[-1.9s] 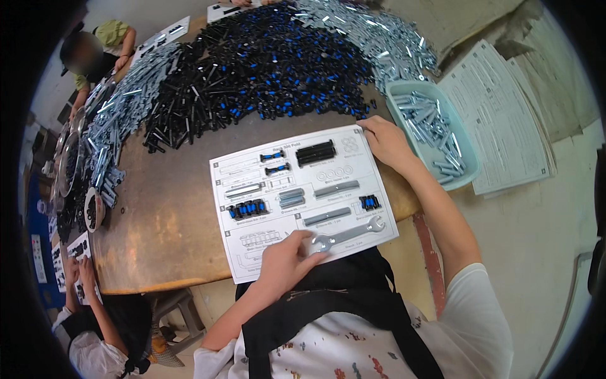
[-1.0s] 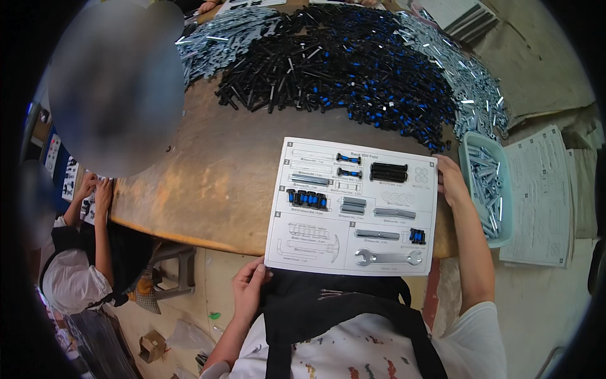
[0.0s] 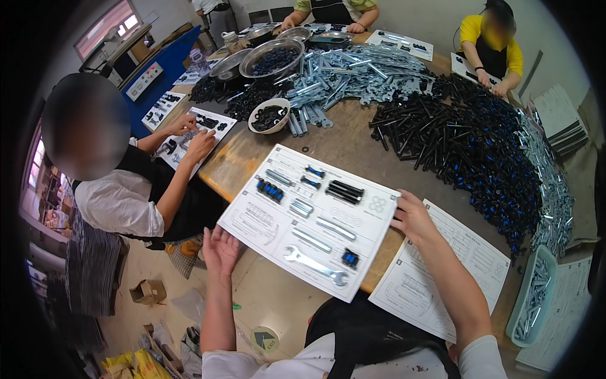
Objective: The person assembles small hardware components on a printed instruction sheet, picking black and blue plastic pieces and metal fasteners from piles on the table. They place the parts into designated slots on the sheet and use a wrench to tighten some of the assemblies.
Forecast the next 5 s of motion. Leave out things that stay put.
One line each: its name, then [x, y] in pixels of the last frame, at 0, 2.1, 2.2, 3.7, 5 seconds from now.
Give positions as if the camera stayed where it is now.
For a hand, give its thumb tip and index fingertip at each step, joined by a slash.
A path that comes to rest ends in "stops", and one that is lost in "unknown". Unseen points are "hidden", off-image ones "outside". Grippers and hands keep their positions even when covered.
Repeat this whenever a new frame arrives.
instruction sheet filled with hardware: [310, 221] [241, 162] stops
silver wrench: [315, 265] [225, 200] stops
bunch of long black bolts: hidden [364, 177] [369, 181] [413, 236] [419, 239]
left hand: [205, 227]/[224, 219] [358, 175]/[365, 164] [360, 177]/[368, 164] [413, 224]/[415, 214] [409, 241]/[417, 223]
right hand: [396, 199]/[393, 192] [365, 158]/[359, 160] [371, 161]/[364, 162] [427, 244]/[424, 234] [419, 254]/[447, 231]

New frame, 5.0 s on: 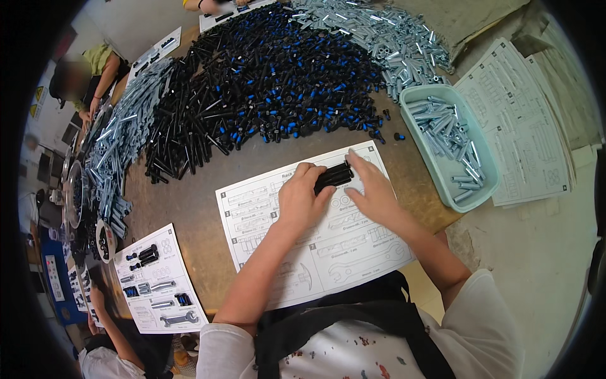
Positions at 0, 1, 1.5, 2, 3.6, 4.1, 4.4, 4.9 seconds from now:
left hand: [331, 190]/[322, 170] [215, 215]/[206, 204] [225, 226]/[218, 213] [346, 149]/[353, 136] [362, 135]/[364, 131] [378, 230]/[373, 225] [377, 237]/[371, 212] [383, 235]/[382, 201]
right hand: [349, 190]/[352, 151] [386, 183]/[399, 154] [384, 193]/[391, 168] [392, 146]/[392, 129] [378, 122]/[379, 113] [379, 196]/[377, 196] [385, 223]/[383, 210] [397, 233]/[391, 217]

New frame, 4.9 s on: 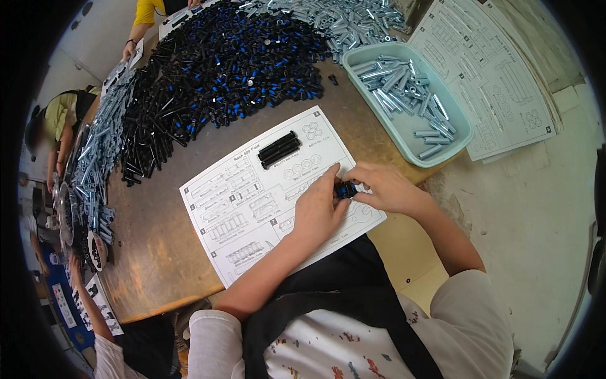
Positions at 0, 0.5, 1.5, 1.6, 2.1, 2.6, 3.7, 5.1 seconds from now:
pair of black-and-blue bolts: hidden hidden [218, 133] [222, 133] [231, 168] [238, 168] stops
pair of black-and-blue bolts: hidden hidden hidden hidden hidden hidden [253, 120] [238, 179]
left hand: [344, 202]/[336, 166] [257, 213]/[240, 188] [222, 138]/[217, 134] [223, 140]/[216, 137] [235, 173]/[233, 167] [240, 175]/[237, 170] [225, 156]/[221, 157] [234, 143]/[229, 138]
right hand: [358, 198]/[349, 182] [371, 201]/[372, 164] [236, 133]/[234, 127] [240, 129]/[238, 124] [251, 155]/[247, 156] [258, 166]/[252, 160] [266, 122]/[270, 114] [258, 122]/[255, 115]

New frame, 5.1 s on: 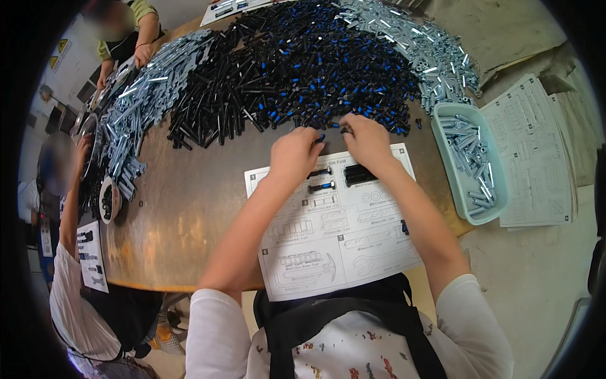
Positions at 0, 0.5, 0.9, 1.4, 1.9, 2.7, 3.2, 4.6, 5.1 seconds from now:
row of black-and-blue bolts: hidden [304, 226] [303, 224] [303, 224] [296, 224] [298, 228] [298, 225] [283, 227] [295, 222]
left hand: [319, 147]/[314, 140] [309, 235]/[299, 233] [301, 190]/[292, 186] [295, 187]/[292, 188] [284, 221]/[284, 221] [306, 137]/[303, 131] [291, 238]/[277, 234] [266, 235]/[266, 224] [286, 242]/[279, 211]
right hand: [347, 136]/[345, 127] [302, 216]/[304, 214] [331, 157]/[329, 146] [337, 152]/[335, 145] [292, 214]/[297, 212] [325, 126]/[326, 115] [290, 214]/[290, 210] [271, 216]/[276, 213] [306, 238]/[300, 212]

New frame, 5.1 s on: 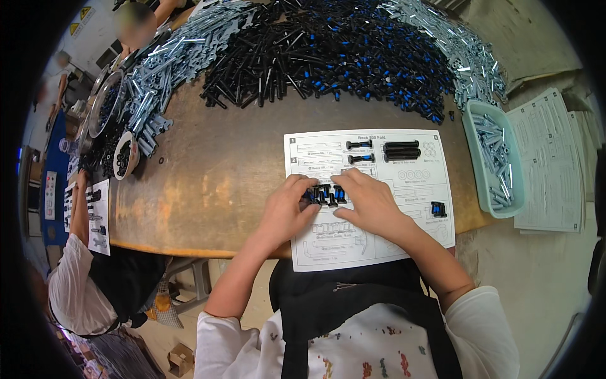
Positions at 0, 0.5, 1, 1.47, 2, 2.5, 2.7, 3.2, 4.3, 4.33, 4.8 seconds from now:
left hand: [317, 212]/[314, 179] [308, 211]/[303, 186] [319, 209]/[317, 185] [323, 213]/[320, 187] [323, 210]/[319, 188] [321, 210]/[316, 186] [321, 210]/[317, 186] [329, 209]/[326, 188] [269, 194]/[265, 177] [268, 194]/[264, 179] [276, 195]/[275, 184]
right hand: [339, 210]/[336, 182] [334, 209]/[333, 186] [334, 207]/[332, 188] [337, 205]/[335, 178] [344, 197]/[340, 188] [340, 194]/[339, 187] [331, 189]/[334, 188] [345, 207]/[343, 188] [491, 165]/[492, 160] [492, 168]/[492, 161] [504, 179]/[506, 171]

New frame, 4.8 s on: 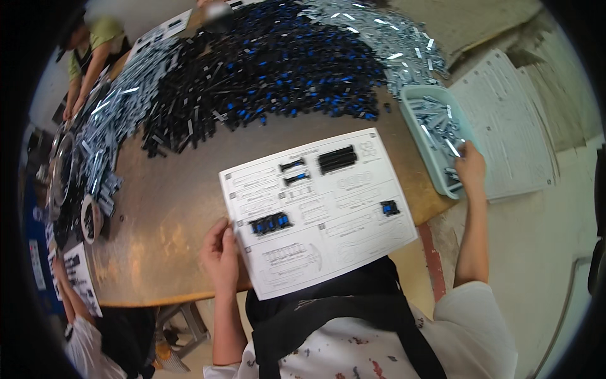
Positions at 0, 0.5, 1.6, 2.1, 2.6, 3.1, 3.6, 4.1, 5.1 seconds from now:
long silver hex spacer: [454, 152] [258, 207] [264, 202] stops
pair of silver hex spacers: hidden hidden hidden [409, 63] [346, 184] [364, 199] [375, 192] stops
bunch of short silver spacers: hidden hidden hidden hidden hidden hidden hidden [386, 71] [312, 206]
left hand: [228, 231]/[226, 220] [232, 228]/[232, 219] [218, 239]/[219, 237] [220, 235]/[222, 233] [337, 214]/[328, 195] [347, 209]/[343, 200] [283, 208]/[281, 202] [208, 244]/[208, 241] [305, 227]/[301, 220]
right hand: [459, 157]/[459, 149] [277, 202]/[273, 199] [394, 76]/[403, 71] [400, 69]/[401, 68] [340, 177]/[339, 165] [370, 201]/[365, 191] [402, 84]/[403, 84] [384, 80]/[392, 76] [319, 207]/[305, 202]

